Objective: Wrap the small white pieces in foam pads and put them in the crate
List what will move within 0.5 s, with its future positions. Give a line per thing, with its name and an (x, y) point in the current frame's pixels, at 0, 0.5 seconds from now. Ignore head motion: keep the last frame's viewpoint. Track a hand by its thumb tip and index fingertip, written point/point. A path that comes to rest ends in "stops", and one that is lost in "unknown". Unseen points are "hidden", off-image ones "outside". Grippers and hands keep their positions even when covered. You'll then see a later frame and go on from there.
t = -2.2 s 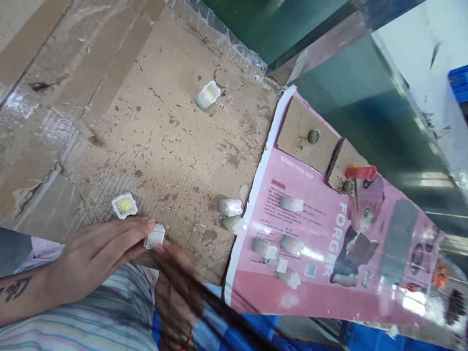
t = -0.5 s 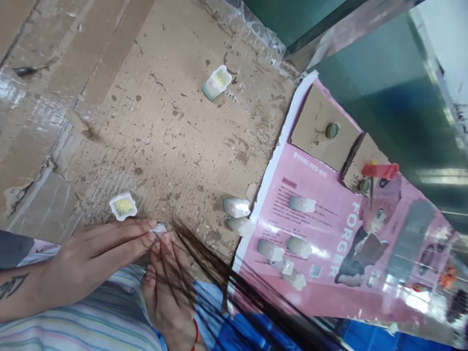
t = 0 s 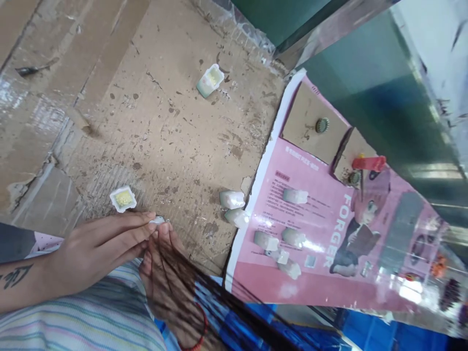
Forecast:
left hand: (132, 241)/(150, 231) (129, 249)/(154, 255)
right hand: (140, 255)/(147, 231) (160, 259)/(154, 229)

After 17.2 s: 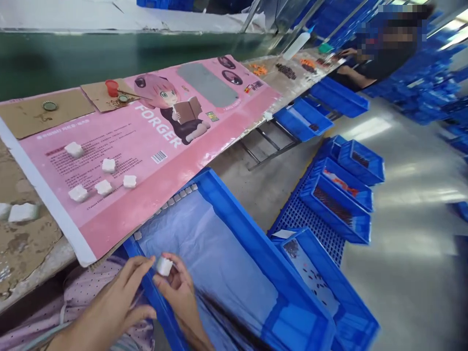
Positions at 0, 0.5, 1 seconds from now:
right hand: (154, 271)/(155, 254) (142, 234)/(144, 228) (153, 212)/(153, 203)

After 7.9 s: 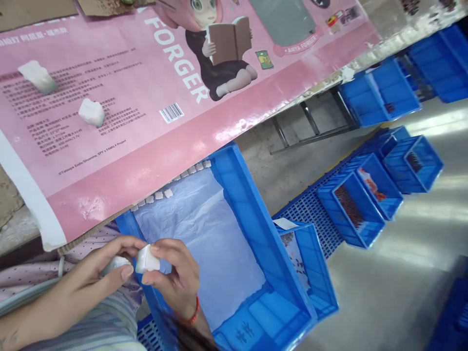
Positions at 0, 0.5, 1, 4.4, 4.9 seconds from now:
small white piece: (37, 76) (37, 76) (37, 76) outside hidden
small white piece: (91, 112) (91, 112) (91, 112) (43, 259) (30, 278)
small white piece: (117, 265) (107, 272) (117, 261) hidden hidden
small white piece: (148, 259) (136, 274) (182, 194) hidden hidden
left hand: (122, 258)/(138, 245) (124, 272)/(129, 259) (120, 267)/(129, 240) (26, 264)/(42, 241) (21, 276)/(42, 257)
right hand: (140, 281)/(145, 249) (123, 301)/(129, 268) (179, 193)/(182, 188) (32, 293)/(30, 247) (13, 313)/(14, 267)

